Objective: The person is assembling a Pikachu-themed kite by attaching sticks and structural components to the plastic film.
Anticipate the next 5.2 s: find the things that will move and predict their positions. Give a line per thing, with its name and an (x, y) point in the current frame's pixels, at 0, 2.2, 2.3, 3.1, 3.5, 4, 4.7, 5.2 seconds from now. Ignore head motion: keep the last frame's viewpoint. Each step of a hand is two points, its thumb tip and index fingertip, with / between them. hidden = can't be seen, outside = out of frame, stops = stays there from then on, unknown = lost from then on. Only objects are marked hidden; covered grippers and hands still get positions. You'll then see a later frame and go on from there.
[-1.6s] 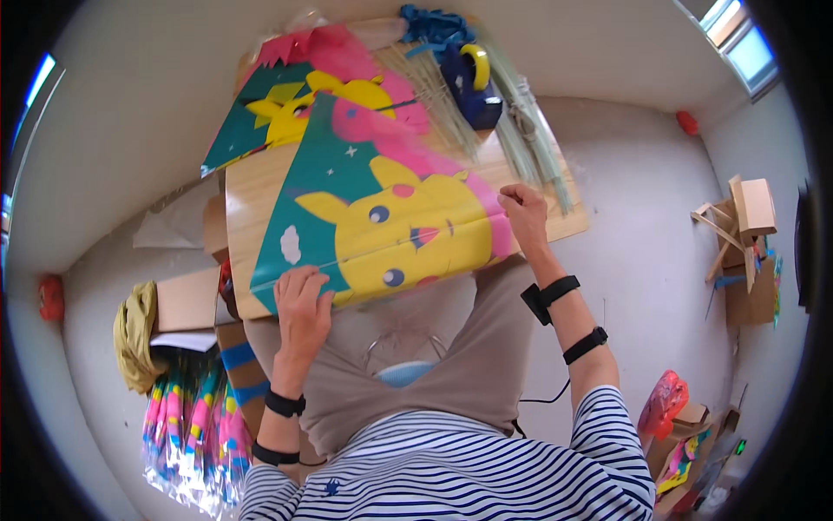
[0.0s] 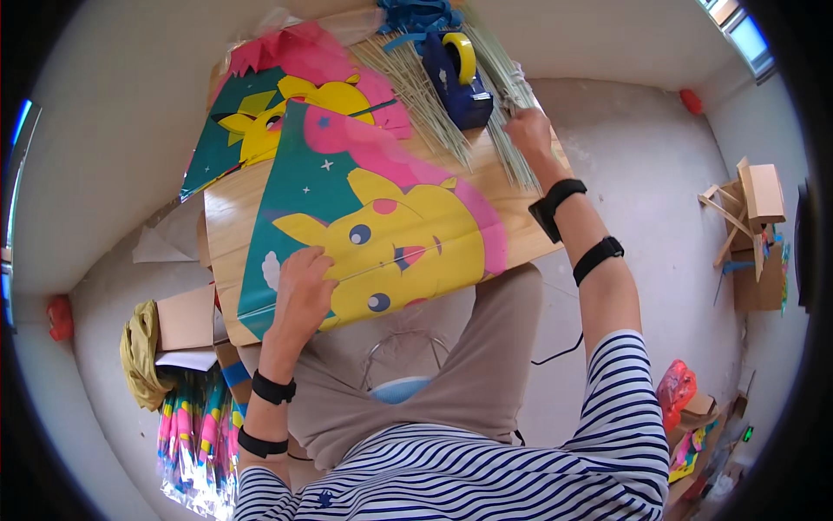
thin kite stick: hidden (396, 217) (393, 222) (383, 232) (372, 241) (356, 277) (405, 268) (504, 222)
strip of clear tape: hidden hidden hidden hidden hidden (475, 100) (508, 154) (536, 251)
left hand: (331, 285)/(330, 263) (394, 229)/(397, 220) (395, 231)/(397, 221) (382, 238)/(380, 228) (355, 234)/(352, 232) (341, 267)/(336, 267) (394, 256)/(392, 253) (494, 202)/(494, 197)
right hand: (507, 120)/(514, 122) (502, 298)/(502, 295) (503, 300)/(503, 297) (489, 306)/(489, 302) (480, 279)/(477, 274) (474, 89)/(475, 88) (547, 179)/(544, 182) (582, 334)/(582, 338)

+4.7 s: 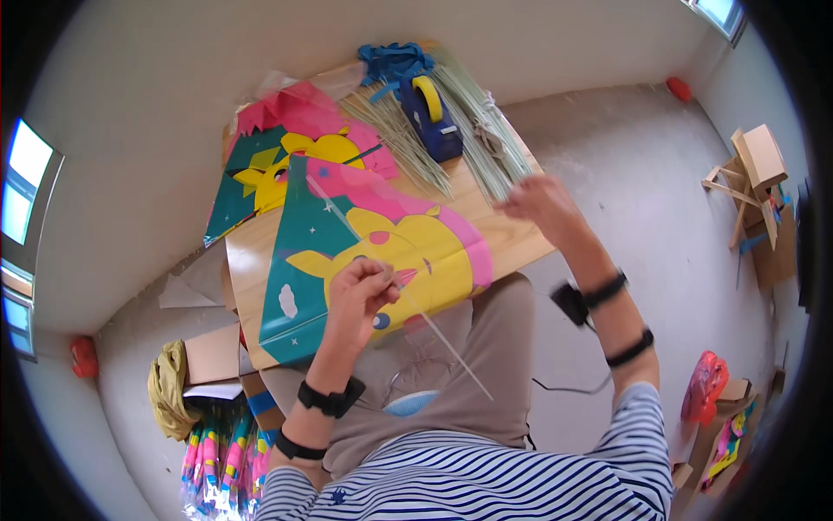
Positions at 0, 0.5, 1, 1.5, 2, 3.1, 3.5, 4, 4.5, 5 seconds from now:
thin kite stick: (397, 284) (490, 239) (441, 151) (463, 219) (488, 243) (434, 194) (443, 109) (476, 128) hidden hidden
strip of clear tape: (479, 176) (518, 259) (525, 247) (527, 262) (523, 269) (515, 251) (509, 252) (501, 252) stops
left hand: (386, 274)/(385, 272) (479, 221)/(478, 217) (441, 146)/(438, 142) (440, 178)/(441, 180) (474, 212)/(472, 211) (424, 172)/(421, 171) (437, 92)/(435, 91) (470, 110)/(467, 112) (444, 125)/(440, 123) (442, 137)/(446, 140)
right hand: (517, 191)/(516, 196) (576, 332)/(576, 337) (586, 342)/(587, 342) (582, 348)/(581, 341) (574, 353)/(574, 339) (577, 357)/(578, 345) (568, 362)/(568, 351) (552, 365)/(552, 356) stops

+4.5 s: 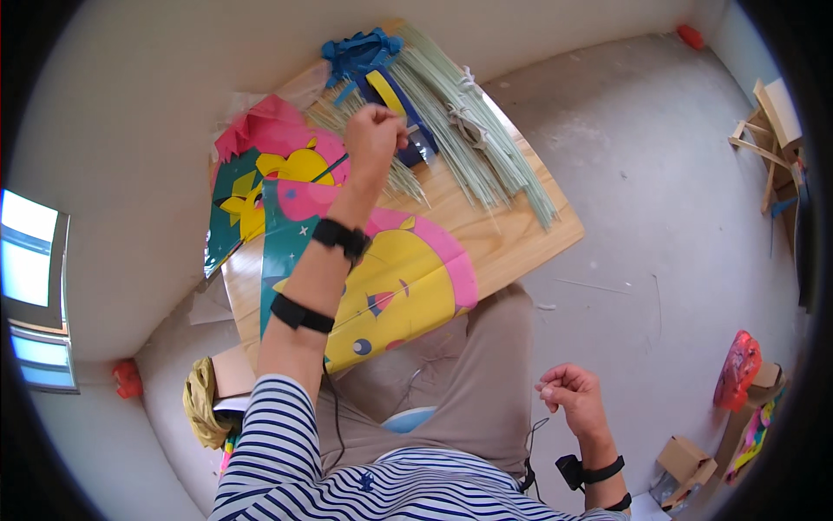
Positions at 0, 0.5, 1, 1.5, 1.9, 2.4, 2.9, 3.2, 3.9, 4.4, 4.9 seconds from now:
strip of clear tape: (484, 260) (484, 263) (485, 266) (485, 265) (491, 265) (351, 315) (251, 392) (263, 393) (310, 348) (330, 332) (336, 327)
left hand: (403, 123)/(399, 120) (408, 134)/(414, 137) (407, 134)/(413, 137) (415, 133)/(414, 139) (418, 131)/(417, 134) (161, 233)/(162, 218) (156, 398)/(150, 393) (184, 408)/(179, 402) (232, 383)/(227, 379) (257, 367)/(254, 365) (264, 362)/(262, 360)
right hand: (545, 391)/(545, 381) (546, 386)/(545, 376) (546, 384)/(545, 373) (548, 380)/(547, 371) (554, 384)/(555, 381) (535, 361)/(535, 356) (431, 339)/(427, 335) (418, 322)/(409, 313) (440, 274)/(435, 266) (442, 261)/(439, 256) (439, 259)/(435, 254)

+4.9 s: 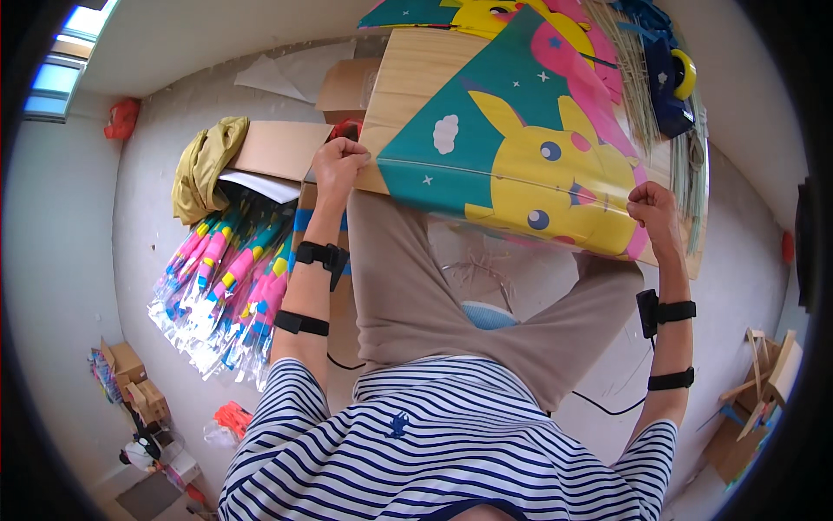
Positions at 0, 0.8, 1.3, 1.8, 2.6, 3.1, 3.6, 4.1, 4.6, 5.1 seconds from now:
left hand: (366, 155)/(363, 151) (361, 154)/(360, 151) (363, 154)/(362, 150) (361, 155)/(360, 151) (362, 156)/(361, 151) (362, 156)/(361, 151) (364, 154)/(358, 151) (417, 185)/(415, 154) (482, 232)/(488, 174) (480, 237)/(490, 177)
right hand: (631, 207)/(632, 200) (624, 207)/(625, 199) (621, 206)/(622, 199) (620, 205)/(621, 200) (621, 201)/(619, 200) (621, 199)/(619, 198) (624, 200)/(625, 195) (586, 210)/(597, 191) (504, 214)/(511, 179) (502, 220)/(510, 182)

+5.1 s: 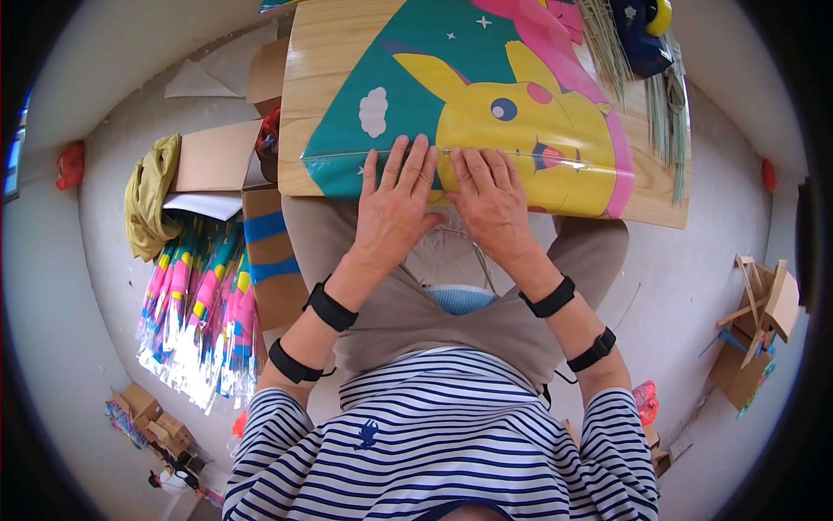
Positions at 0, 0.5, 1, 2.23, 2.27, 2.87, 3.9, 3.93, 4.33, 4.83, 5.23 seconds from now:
thin kite stick: (453, 151) (453, 151) (453, 151) (453, 151) (453, 151) (453, 151) (474, 144) (473, 143) (462, 142) (439, 145) (439, 148)
strip of clear tape: (446, 151) (443, 149) (448, 149) (471, 147) (471, 147) (469, 148) (451, 152) (449, 151) (433, 150) (407, 151) (405, 153)
left hand: (437, 219)/(434, 152) (373, 222)/(353, 150) (397, 223)/(370, 154) (420, 219)/(414, 154) (420, 218)/(415, 154) (442, 224)/(437, 151) (341, 197)/(332, 193) (345, 194)/(336, 191) (346, 175)/(338, 183) (329, 164)/(327, 170) (341, 169)/(338, 163)
right hand: (457, 196)/(459, 153) (463, 199)/(471, 151) (456, 193)/(465, 153) (531, 153)/(527, 148) (538, 154)/(535, 149) (536, 164)/(550, 137) (371, 175)/(364, 153) (370, 175)/(363, 153) (343, 141)/(326, 128) (337, 131)/(327, 128) (324, 130)/(320, 125)

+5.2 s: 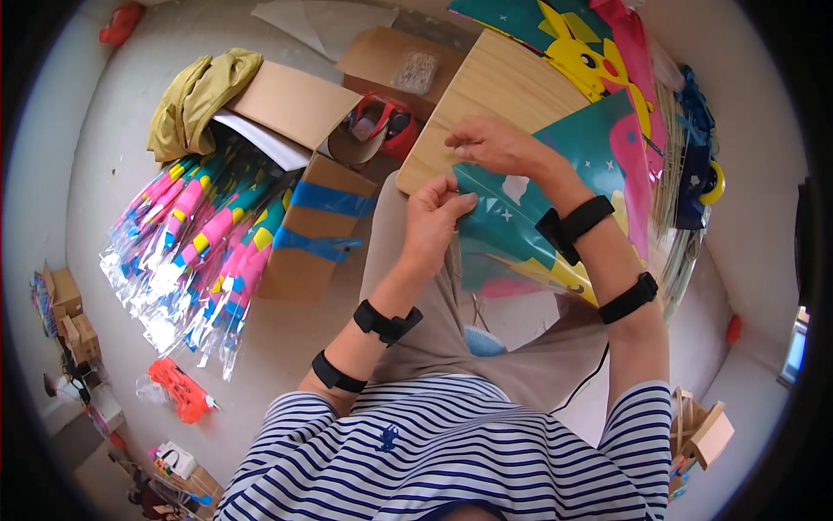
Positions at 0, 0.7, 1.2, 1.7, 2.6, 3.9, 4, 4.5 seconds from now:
Pikachu kite film: (566, 208) (560, 205) (560, 206) (558, 211) (564, 205) (609, 252) (632, 263) (693, 349)
left hand: (469, 198)/(469, 191) (450, 177)/(443, 164) (455, 164)/(453, 160) (453, 165)/(453, 167) (470, 188)/(475, 184) (520, 241)/(525, 185) (551, 228)/(564, 175) (624, 90)/(655, 63)
right hand: (459, 153)/(452, 145) (466, 158)/(472, 151) (466, 160)/(470, 155) (466, 163)/(452, 148) (468, 148)/(468, 143) (653, 368)/(666, 376) (683, 390)/(695, 393) (743, 412)/(762, 382)

